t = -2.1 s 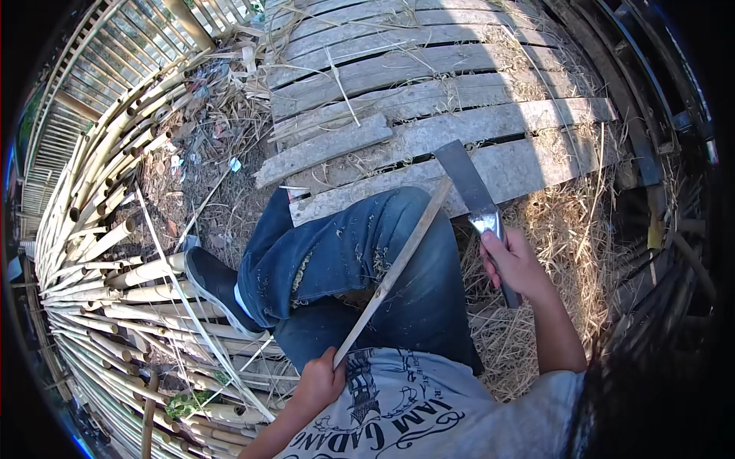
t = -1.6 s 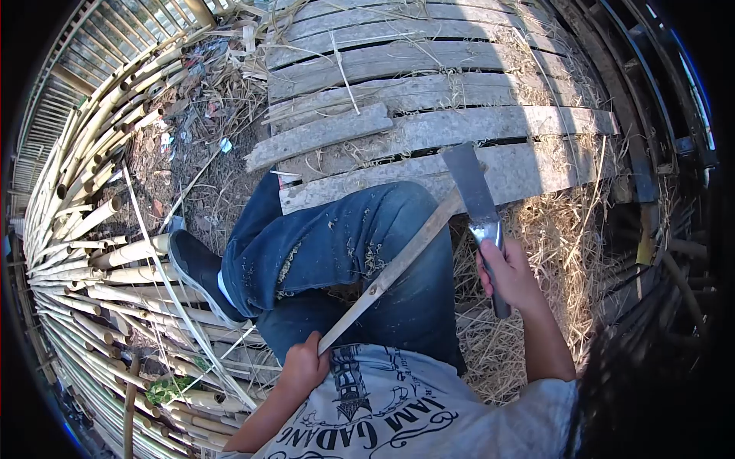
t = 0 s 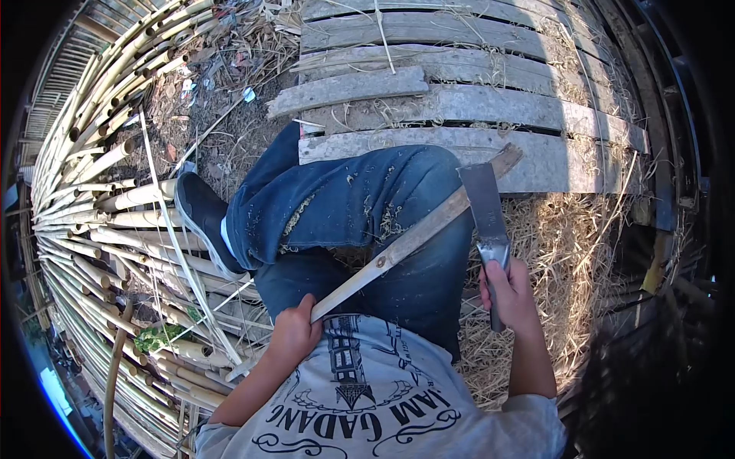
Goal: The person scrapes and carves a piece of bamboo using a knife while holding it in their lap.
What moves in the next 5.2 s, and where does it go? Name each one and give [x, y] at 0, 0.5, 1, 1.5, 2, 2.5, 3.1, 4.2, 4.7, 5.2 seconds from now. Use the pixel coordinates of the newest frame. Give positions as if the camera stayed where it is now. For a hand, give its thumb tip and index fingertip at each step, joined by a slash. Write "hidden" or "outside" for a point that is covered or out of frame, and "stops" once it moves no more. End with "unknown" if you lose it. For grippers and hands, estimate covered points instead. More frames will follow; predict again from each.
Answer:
broad-bladed metal knife: [491, 234] [481, 241] [465, 251] [452, 257] [473, 240] [465, 239] [521, 203] [520, 174] [475, 210] [475, 218]
flat bamboo strip: [402, 247] [403, 246] [406, 245] [408, 243] [410, 238] [411, 254] [409, 256] [412, 247] [401, 229] [406, 242]
left hand: [319, 316]/[313, 306] [317, 312]/[313, 306] [320, 313]/[316, 303] [322, 313]/[317, 303] [324, 308]/[319, 304] [334, 330]/[331, 332] [330, 330]/[330, 330] [330, 327]/[324, 329] [333, 322]/[328, 326] [333, 323]/[330, 327]
right hand: [486, 260]/[481, 278] [480, 266]/[473, 284] [462, 279]/[462, 290] [449, 286]/[447, 292] [458, 268]/[459, 269] [473, 256]/[485, 241] [525, 225]/[534, 220] [525, 194]/[530, 194] [490, 215]/[500, 207] [487, 221]/[502, 210]

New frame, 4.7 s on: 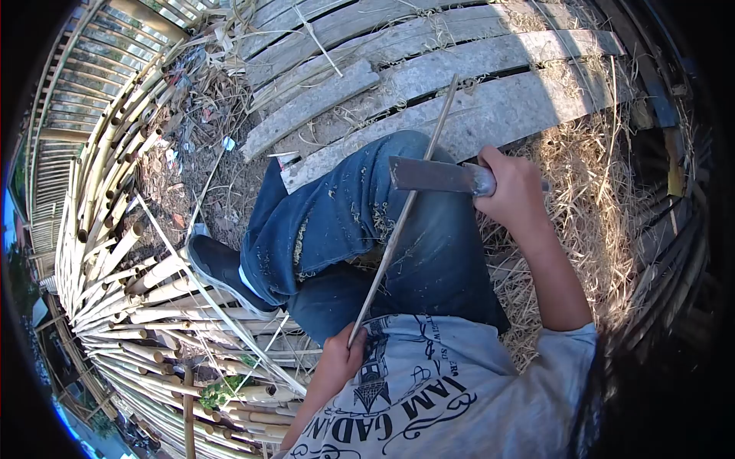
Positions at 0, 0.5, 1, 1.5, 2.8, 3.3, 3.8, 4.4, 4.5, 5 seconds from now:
broad-bladed metal knife: [462, 179] [464, 187] [480, 177] [468, 155] [563, 145] [460, 181] [613, 106] [498, 125] [569, 91] [451, 198]
flat bamboo strip: [401, 221] [410, 233] [409, 218] [412, 221] [402, 216] [408, 216] [411, 208] [410, 208] [404, 213] [398, 212]
left hand: [363, 331]/[361, 336] [364, 332]/[363, 337] [370, 326]/[367, 343] [373, 329]/[375, 345] [364, 326]/[357, 343] [356, 311]/[359, 331] [354, 316]/[361, 337] [359, 315]/[363, 331] [349, 319]/[353, 336] [353, 307]/[358, 334]
right hand: [479, 179]/[486, 167] [478, 186]/[488, 170] [499, 188]/[506, 171] [484, 156]/[492, 140] [556, 169]/[561, 163] [466, 162]/[482, 152] [602, 114]/[606, 111] [511, 121]/[522, 119] [568, 113]/[574, 114] [469, 192]/[481, 177]

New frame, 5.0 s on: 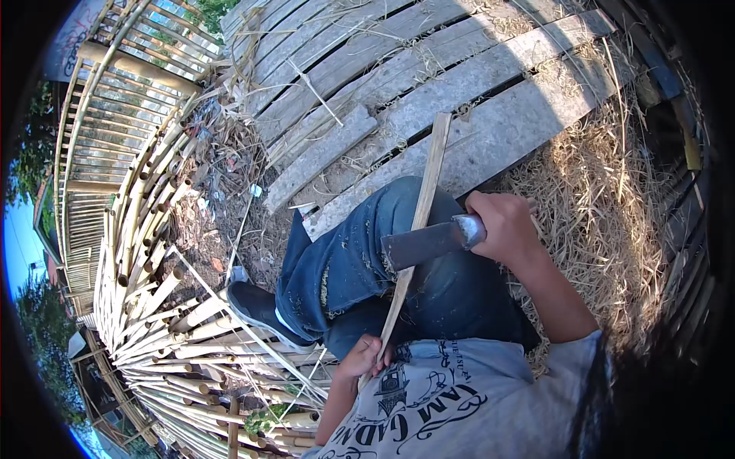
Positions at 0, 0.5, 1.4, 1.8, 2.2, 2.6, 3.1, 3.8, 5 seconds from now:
broad-bladed metal knife: [451, 236] [514, 101] [545, 181] [557, 87] [463, 243] [527, 76] [470, 246] [473, 222] [552, 159]
flat bamboo strip: [412, 249] [429, 249] [433, 244] [455, 261] [414, 247] [461, 260] [442, 253] [430, 251] [443, 248]
left hand: [375, 340]/[384, 363] [386, 352]/[390, 371] [389, 350]/[395, 363] [395, 363]/[400, 370] [382, 352]/[388, 367] [389, 364]/[393, 371] [389, 354]/[391, 365] [398, 354]/[395, 354] [393, 352]/[393, 358]
right hand: [470, 227]/[478, 212] [527, 127]/[536, 121] [538, 193]/[548, 187] [561, 115]/[568, 109] [491, 239]/[494, 221] [540, 101]/[544, 97] [487, 250]/[491, 232] [479, 206]/[497, 196] [540, 176]/[551, 175]

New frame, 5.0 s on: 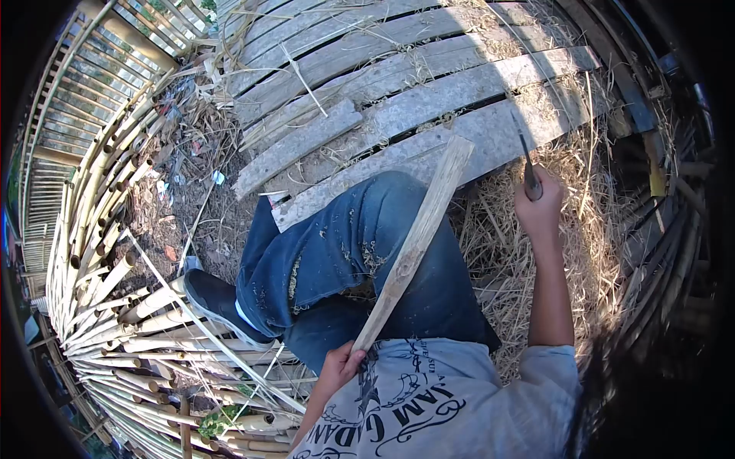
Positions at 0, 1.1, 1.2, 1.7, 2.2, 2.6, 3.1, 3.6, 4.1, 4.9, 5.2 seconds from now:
broad-bladed metal knife: [529, 170] [494, 133] [530, 115] [459, 181] [422, 174] [425, 173] [421, 181] [419, 187] [442, 157] [432, 202] [487, 155]
flat bamboo strip: [415, 247] [419, 257] [416, 253] [408, 241] [365, 286] [368, 280] [365, 290] [384, 248] [379, 223] [384, 228] [407, 262]
left hand: [362, 350]/[361, 355] [370, 357]/[368, 359] [364, 360]/[363, 361] [369, 332]/[371, 331] unknown
right hand: [518, 184]/[527, 184] [504, 158]/[508, 150] [531, 140]/[534, 137] [424, 204]/[427, 186] [398, 205]/[414, 205] [400, 204]/[418, 205] [400, 206]/[418, 206] [408, 203]/[418, 199] [426, 173]/[438, 184] [439, 217]/[457, 206] [484, 176]/[490, 188]

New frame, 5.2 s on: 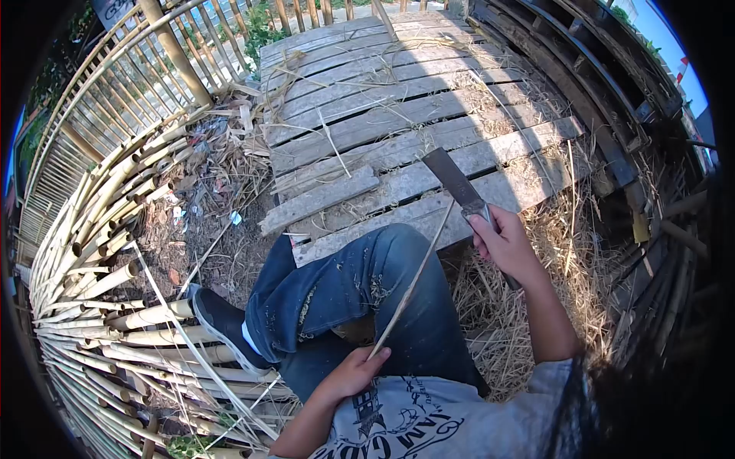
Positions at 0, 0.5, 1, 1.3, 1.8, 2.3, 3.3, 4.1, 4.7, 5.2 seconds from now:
broad-bladed metal knife: [472, 207] [465, 243] [460, 254] [455, 263] [451, 264] [450, 270] [447, 282] [438, 306] [454, 286] [420, 317]
flat bamboo strip: [408, 295] [404, 319] [406, 325] [403, 328] [406, 324] [403, 327] [403, 328] [402, 334] [404, 327] [407, 322]
left hand: [388, 350]/[382, 368] [374, 378]/[373, 385] [371, 386]/[371, 389] [369, 387]/[370, 391] [370, 384]/[369, 390] [368, 381]/[367, 389] [372, 381]/[372, 386] [370, 385]/[372, 384] [371, 384]/[371, 387] [378, 380]/[378, 387]
right hand: [469, 221]/[474, 231] [464, 250]/[467, 263] [457, 262]/[463, 276] [452, 270]/[456, 283] [448, 274]/[452, 287] [447, 278]/[451, 290] [442, 297]/[445, 302] [428, 325]/[436, 328] [446, 302]/[450, 297] [433, 323]/[428, 310]

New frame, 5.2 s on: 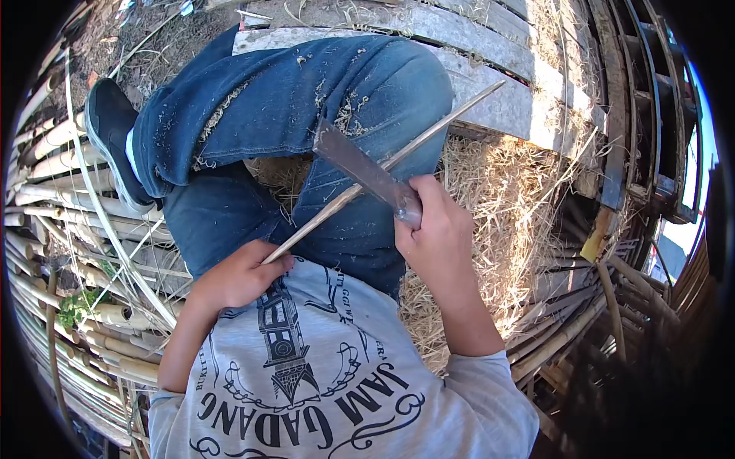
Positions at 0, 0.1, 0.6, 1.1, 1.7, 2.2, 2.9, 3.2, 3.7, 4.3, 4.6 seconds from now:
broad-bladed metal knife: [393, 193] [397, 192] [421, 173] [551, 136] [479, 126] [422, 177] [551, 126] [468, 155] [444, 107] [445, 101] [448, 97]
flat bamboo strip: [359, 189] [359, 189] [363, 188] [360, 194] [364, 169] [359, 124] [366, 142] [363, 125] [359, 108] [367, 105] [371, 105]
left hand: [292, 266]/[287, 273] [292, 269]/[288, 274] [291, 274]/[285, 282] [280, 280]/[277, 285] [298, 261]/[288, 267] [298, 228]/[261, 233] [284, 248]/[259, 236] [298, 234]/[280, 243] [289, 214]/[270, 238] [296, 202]/[276, 223] [306, 208]/[292, 224]
right hand: [405, 211]/[412, 189] [416, 209]/[421, 189] [432, 191]/[445, 172] [545, 158]/[550, 155] [482, 152]/[499, 142] [435, 187]/[451, 177] [547, 142]/[553, 145] [474, 166]/[489, 163] [465, 119]/[481, 116] [460, 116]/[472, 107] [456, 114]/[467, 112]

